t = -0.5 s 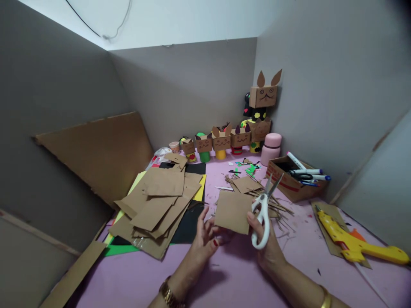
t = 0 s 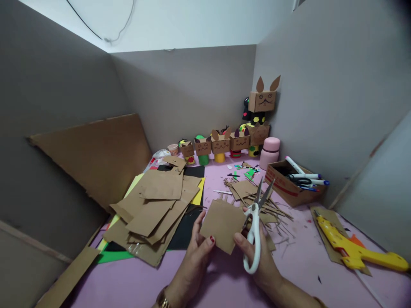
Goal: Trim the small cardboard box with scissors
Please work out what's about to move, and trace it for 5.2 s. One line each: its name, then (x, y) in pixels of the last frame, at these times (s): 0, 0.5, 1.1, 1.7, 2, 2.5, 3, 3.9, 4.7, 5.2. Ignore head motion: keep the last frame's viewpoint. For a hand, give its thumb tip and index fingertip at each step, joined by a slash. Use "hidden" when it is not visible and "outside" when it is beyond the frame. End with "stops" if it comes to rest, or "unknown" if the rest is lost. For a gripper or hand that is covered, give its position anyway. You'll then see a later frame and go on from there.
small brown cardboard box: (223, 226) (211, 229) (180, 216) (181, 216) (182, 216) (186, 220) (191, 222) (192, 217) (185, 213) (191, 213)
white-handled scissors: (254, 222) (243, 234) (224, 242) (223, 241) (223, 241) (228, 230) (230, 227) (229, 228) (222, 237) (226, 233)
left hand: (211, 235)/(203, 210) (200, 228)/(204, 215) (170, 216)/(167, 202) (172, 217)/(166, 200) (171, 218)/(166, 202) (174, 219)/(171, 203) (177, 221)/(175, 206) (179, 216)/(192, 209) (185, 221)/(181, 208) (193, 221)/(192, 207)
right hand: (236, 232)/(247, 206) (224, 249)/(234, 212) (222, 266)/(217, 229) (228, 254)/(221, 226) (226, 253)/(221, 224) (229, 243)/(225, 218) (229, 242)/(223, 222) (225, 242)/(224, 219) (222, 258)/(216, 226) (225, 250)/(221, 222)

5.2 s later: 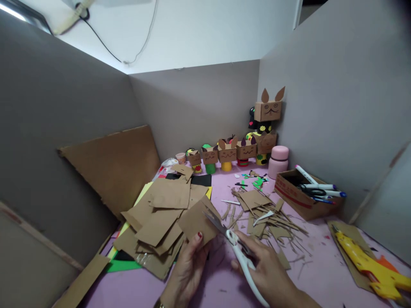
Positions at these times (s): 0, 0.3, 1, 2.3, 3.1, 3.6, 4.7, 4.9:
small brown cardboard box: (200, 222) (201, 223) (202, 223) (203, 224) (204, 223) (202, 222) (209, 228) (210, 228)
left hand: (202, 231)/(200, 216) (202, 232)/(201, 218) (203, 232)/(205, 219) (205, 232)/(204, 218) (206, 233)/(205, 220) (203, 233)/(201, 218) (210, 240)/(208, 220) (210, 241)/(209, 219)

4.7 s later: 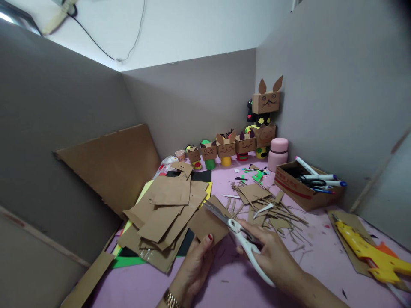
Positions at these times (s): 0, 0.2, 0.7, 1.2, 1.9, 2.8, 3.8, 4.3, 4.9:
small brown cardboard box: (209, 222) (210, 223) (210, 222) (210, 222) (201, 217) (206, 221) (206, 221) (208, 221) (209, 222)
left hand: (210, 234)/(208, 215) (209, 235)/(209, 214) (209, 235)/(209, 215) (209, 234)/(208, 216) (201, 226)/(202, 217) (206, 232)/(206, 214) (206, 232)/(207, 216) (209, 234)/(206, 214) (209, 234)/(208, 215)

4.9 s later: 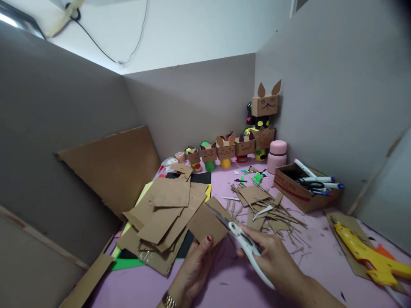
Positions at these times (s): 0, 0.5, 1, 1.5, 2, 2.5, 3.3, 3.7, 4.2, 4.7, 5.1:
small brown cardboard box: (209, 224) (206, 222) (199, 218) (199, 219) (203, 221) (204, 222) (209, 223) (209, 222) (219, 227) (216, 225) (199, 228)
white-handled scissors: (238, 236) (242, 234) (235, 239) (236, 240) (236, 238) (236, 239) (239, 237) (247, 226) (252, 231) (247, 233) (240, 241)
left hand: (208, 236)/(208, 217) (204, 231)/(204, 215) (198, 226)/(199, 214) (199, 226)/(200, 213) (204, 230)/(200, 214) (203, 232)/(201, 214) (206, 236)/(206, 217) (211, 237)/(200, 215) (219, 244)/(198, 216) (215, 239)/(190, 214) (187, 221)/(181, 213)
right hand: (240, 252)/(230, 228) (237, 250)/(232, 223) (239, 257)/(229, 230) (239, 256)/(228, 234) (238, 254)/(229, 229) (237, 260)/(227, 233) (237, 250)/(231, 226) (239, 233)/(238, 220) (240, 234)/(241, 215) (238, 240)/(237, 218) (235, 258)/(229, 227)

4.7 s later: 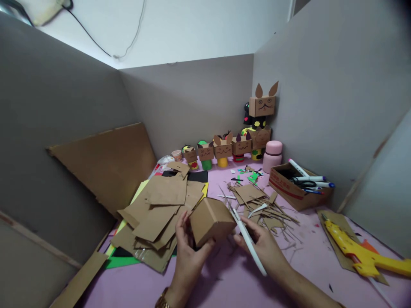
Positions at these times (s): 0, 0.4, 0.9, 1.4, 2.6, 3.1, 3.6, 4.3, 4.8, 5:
small brown cardboard box: (212, 222) (195, 226) (204, 232) (205, 233) (195, 225) (196, 224) (190, 223) (210, 232) (224, 238) (229, 231)
white-handled scissors: (243, 230) (236, 238) (232, 239) (232, 238) (231, 239) (234, 237) (230, 241) (246, 227) (246, 232) (256, 223)
left hand: (212, 236)/(187, 212) (183, 219)/(178, 211) (193, 222)/(186, 212) (194, 223)/(190, 213) (183, 219)/(181, 212) (181, 220)/(181, 213) (180, 219)/(179, 215) (204, 234)/(187, 208) (220, 256)/(202, 215) (224, 258)/(204, 213)
right hand: (233, 238)/(233, 216) (230, 254)/(224, 225) (231, 256)/(224, 228) (229, 255)/(222, 228) (228, 257)/(221, 232) (228, 251)/(222, 231) (227, 259)/(220, 235) (235, 239)/(237, 212) (233, 255)/(240, 211) (240, 238)/(248, 205)

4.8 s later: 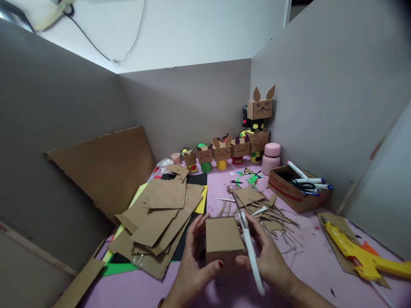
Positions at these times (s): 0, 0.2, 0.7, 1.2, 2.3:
small brown cardboard box: (224, 242) (230, 234) (223, 232) (215, 240) (185, 225)
white-handled scissors: (247, 235) (256, 226) (251, 232) (249, 225) (242, 222)
left hand: (220, 261)/(201, 218) (224, 263)/(204, 217) (214, 249)/(196, 214) (206, 247)/(191, 213) (185, 229)/(196, 217)
right hand: (233, 260)/(239, 214) (240, 242)/(248, 208) (239, 244)/(241, 211) (239, 229)/(241, 214) (247, 230)/(246, 215)

